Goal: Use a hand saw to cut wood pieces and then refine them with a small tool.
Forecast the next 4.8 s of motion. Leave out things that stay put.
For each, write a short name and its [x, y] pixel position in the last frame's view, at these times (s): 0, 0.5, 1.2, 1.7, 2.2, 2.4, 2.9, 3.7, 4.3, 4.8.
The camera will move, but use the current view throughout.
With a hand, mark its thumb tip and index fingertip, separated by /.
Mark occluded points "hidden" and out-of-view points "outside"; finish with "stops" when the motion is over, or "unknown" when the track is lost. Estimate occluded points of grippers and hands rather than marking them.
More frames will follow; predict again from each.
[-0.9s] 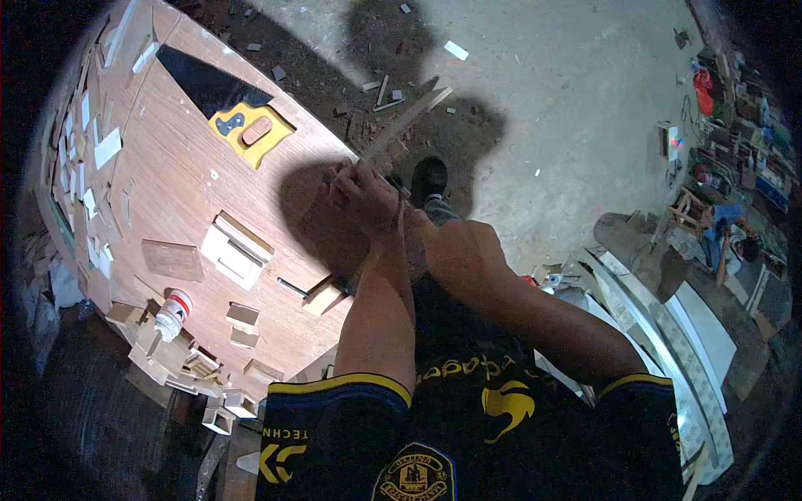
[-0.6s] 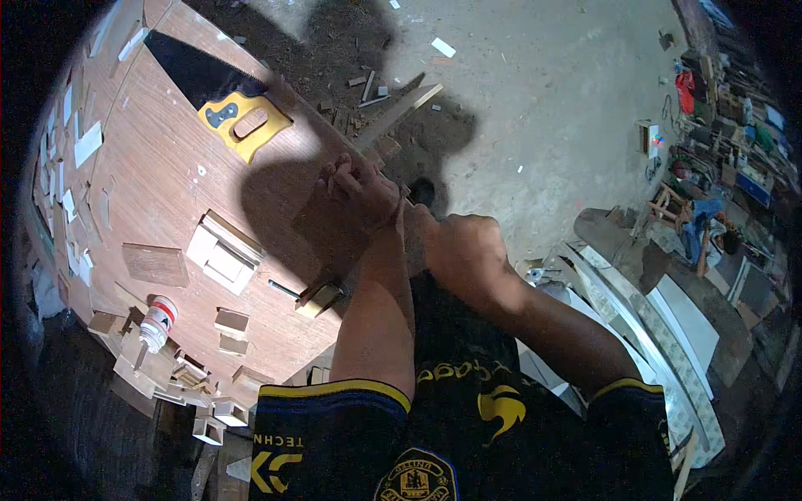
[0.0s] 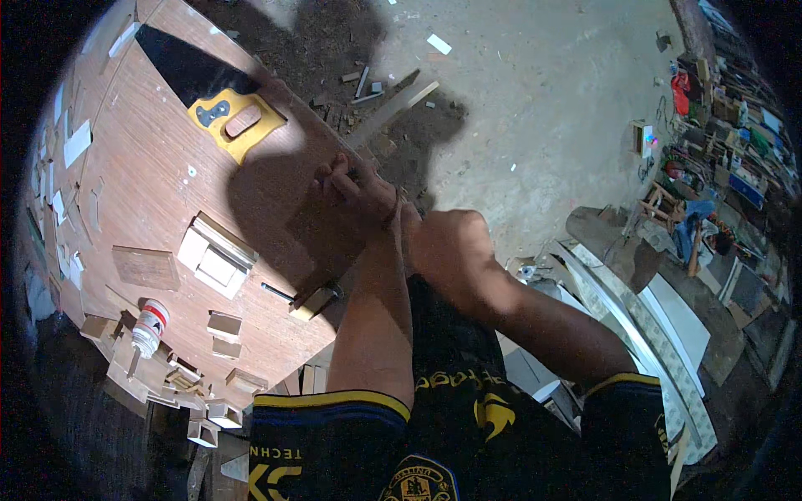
left hand: [363, 171]/[357, 159] [360, 167]/[347, 149] [354, 168]/[345, 156] [355, 167]/[345, 156] [356, 169]/[340, 153] [356, 165]/[339, 149] [352, 167]/[337, 152] [347, 168]/[341, 158] [349, 166]/[341, 159] [343, 168]/[339, 168]
right hand: [422, 239]/[417, 213] [423, 238]/[420, 219] [416, 232]/[426, 235] [422, 239]/[418, 222] [424, 239]/[418, 224] [421, 234]/[416, 217] [429, 240]/[422, 219] [425, 242]/[412, 211] [420, 245]/[405, 207] [428, 254]/[412, 206]

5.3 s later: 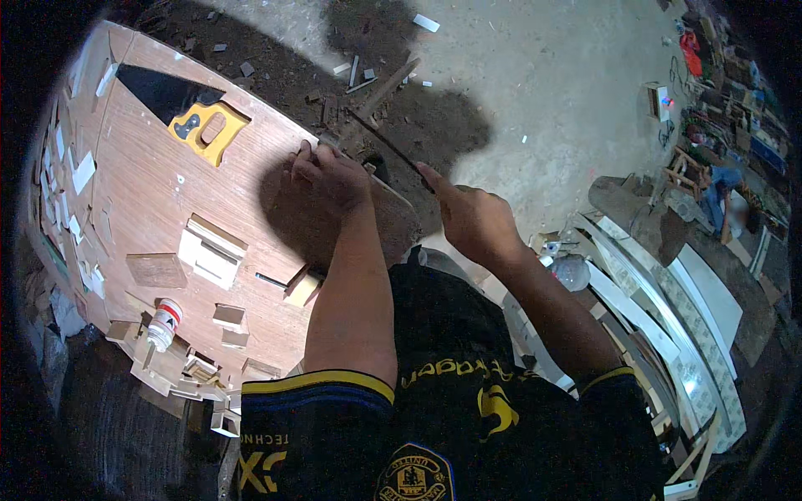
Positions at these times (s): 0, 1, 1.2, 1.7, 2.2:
small thin-bladed hand saw: [391, 148] [379, 185] [383, 183] stops
right hand: [447, 209]/[427, 165] [421, 239]/[400, 189] stops

